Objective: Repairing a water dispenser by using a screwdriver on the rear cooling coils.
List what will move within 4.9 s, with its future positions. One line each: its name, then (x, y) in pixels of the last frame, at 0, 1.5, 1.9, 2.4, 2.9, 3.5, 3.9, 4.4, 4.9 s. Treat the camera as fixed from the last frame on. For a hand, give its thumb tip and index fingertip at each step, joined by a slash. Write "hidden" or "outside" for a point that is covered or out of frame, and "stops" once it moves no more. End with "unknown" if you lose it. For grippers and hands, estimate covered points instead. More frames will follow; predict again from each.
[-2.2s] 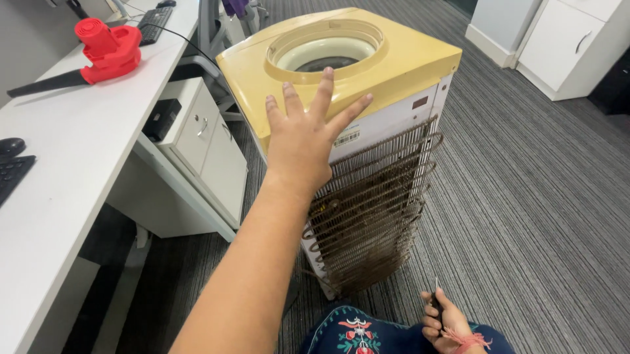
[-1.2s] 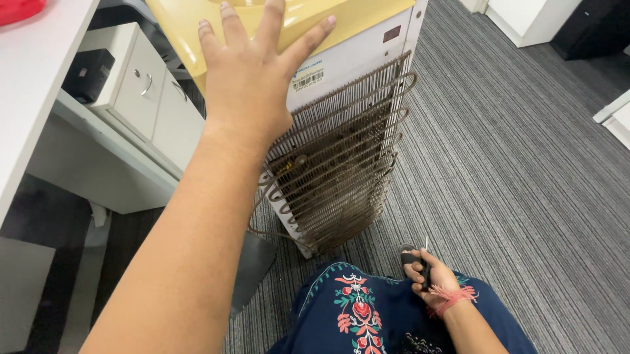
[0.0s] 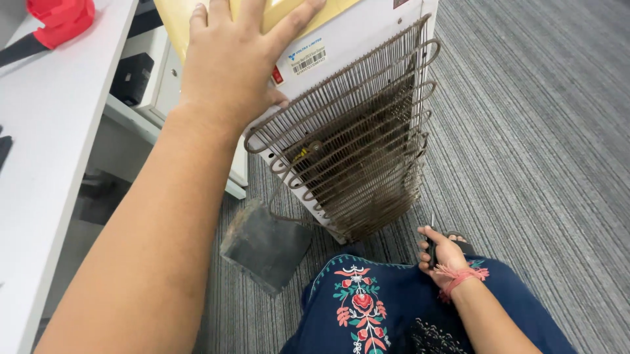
black-handled screwdriver: (432, 242) (420, 239) (399, 235) (344, 186) (338, 180) stops
left hand: (281, 97)/outside (270, 69)/outside (295, 57)/outside (299, 39)/outside (297, 38)/outside (294, 30)/outside (293, 26)/outside (295, 27)/outside (292, 21)/outside
right hand: (427, 228)/(420, 232) (414, 239)/(416, 248) (399, 250)/(404, 231) (345, 200)/(352, 177) (337, 193)/(344, 170) (336, 181)/(342, 165) (348, 176)/(333, 181) (333, 173)/(345, 185) (343, 166)/(327, 186)

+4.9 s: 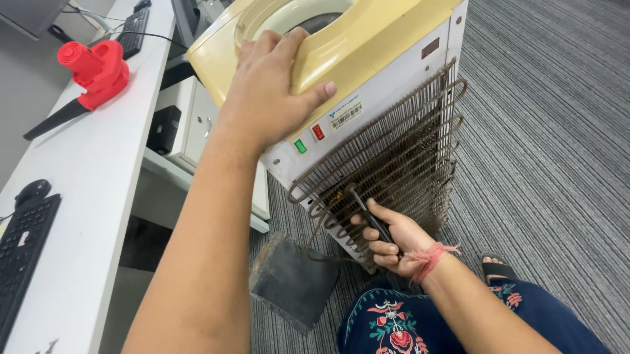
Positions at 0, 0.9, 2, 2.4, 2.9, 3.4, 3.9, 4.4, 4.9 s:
black-handled screwdriver: (369, 216) (392, 261) (379, 234) (384, 223) (369, 219) (375, 217) stops
left hand: (329, 90)/(301, 31) (333, 83)/(297, 45) (334, 81)/(312, 30) (328, 88)/(307, 39) (330, 95)/(308, 51) (330, 85)/(313, 26) stops
right hand: (373, 203)/(360, 223) (391, 271)/(396, 247) (380, 245)/(379, 217) (381, 232)/(384, 209) (370, 227)/(370, 209) (374, 231)/(383, 208) (377, 233)/(379, 209) stops

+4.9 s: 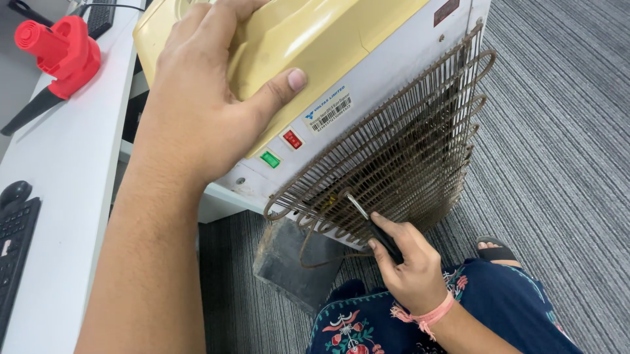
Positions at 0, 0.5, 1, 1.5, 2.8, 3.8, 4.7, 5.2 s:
black-handled screwdriver: (373, 225) (373, 221) (367, 224) (371, 221) (373, 210) (363, 202) (370, 206) (367, 208)
left hand: (299, 81)/(263, 6) (300, 81)/(263, 1) (299, 75)/outside (303, 60)/(259, 14) (297, 56)/(259, 8) (293, 53)/outside (303, 92)/outside (319, 116)/outside
right hand: (373, 241)/(377, 215) (374, 240)/(373, 214) (366, 239)/(367, 215) (369, 234)/(372, 209) (382, 207)/(375, 202) (353, 205)/(366, 219) (364, 200)/(368, 209) (368, 223)/(376, 197)

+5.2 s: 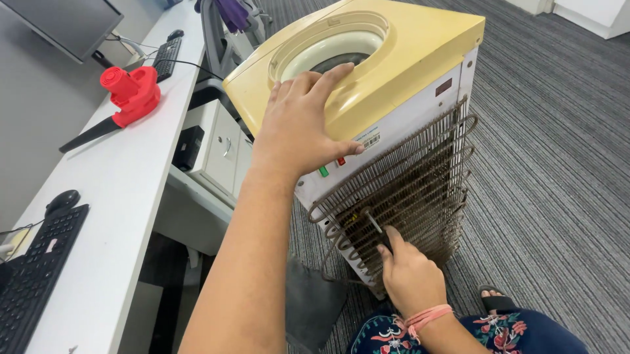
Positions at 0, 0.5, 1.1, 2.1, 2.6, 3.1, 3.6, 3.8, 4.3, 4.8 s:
left hand: (359, 154)/(346, 62) (363, 143)/(353, 61) (371, 126)/(349, 66) (360, 118)/(341, 66) (360, 116)/(340, 66) (356, 124)/(341, 65) (351, 134)/(338, 61) stops
right hand: (383, 247)/(389, 228) (388, 232)/(376, 234) (385, 236)/(396, 244) (390, 231)/(395, 232) (377, 236)/(387, 227) (385, 229)/(391, 230) (384, 224)/(372, 240) (385, 224)/(372, 237) (383, 228)/(375, 241) (382, 236)/(390, 230)

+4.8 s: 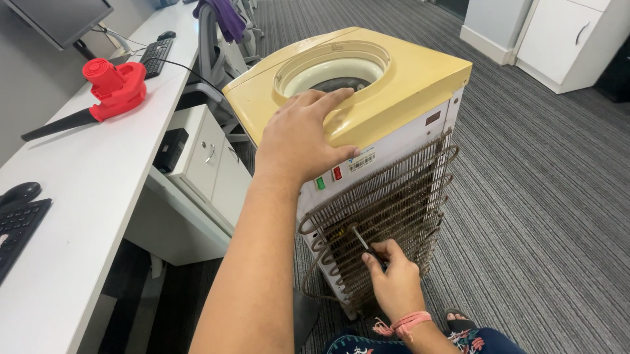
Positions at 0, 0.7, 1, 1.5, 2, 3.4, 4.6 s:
right hand: (367, 253)/(374, 248) (366, 250)/(375, 248) (363, 247)/(374, 254) (364, 243)/(370, 259) (363, 241)/(364, 262) (364, 244)/(364, 264) (369, 243)/(375, 269)

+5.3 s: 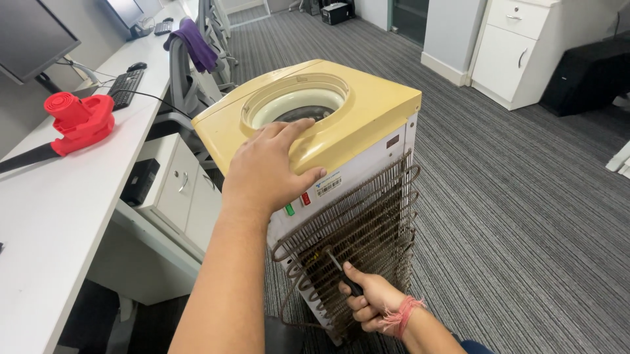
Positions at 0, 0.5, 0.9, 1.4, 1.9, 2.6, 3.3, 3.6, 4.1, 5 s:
right hand: (348, 264)/(350, 293) (346, 267)/(343, 290) (344, 275)/(355, 274) (343, 270)/(349, 281) (349, 267)/(348, 290) (344, 271)/(353, 265) (342, 270)/(354, 278) (343, 269)/(352, 280) (342, 269)/(352, 284) (348, 263)/(349, 290)

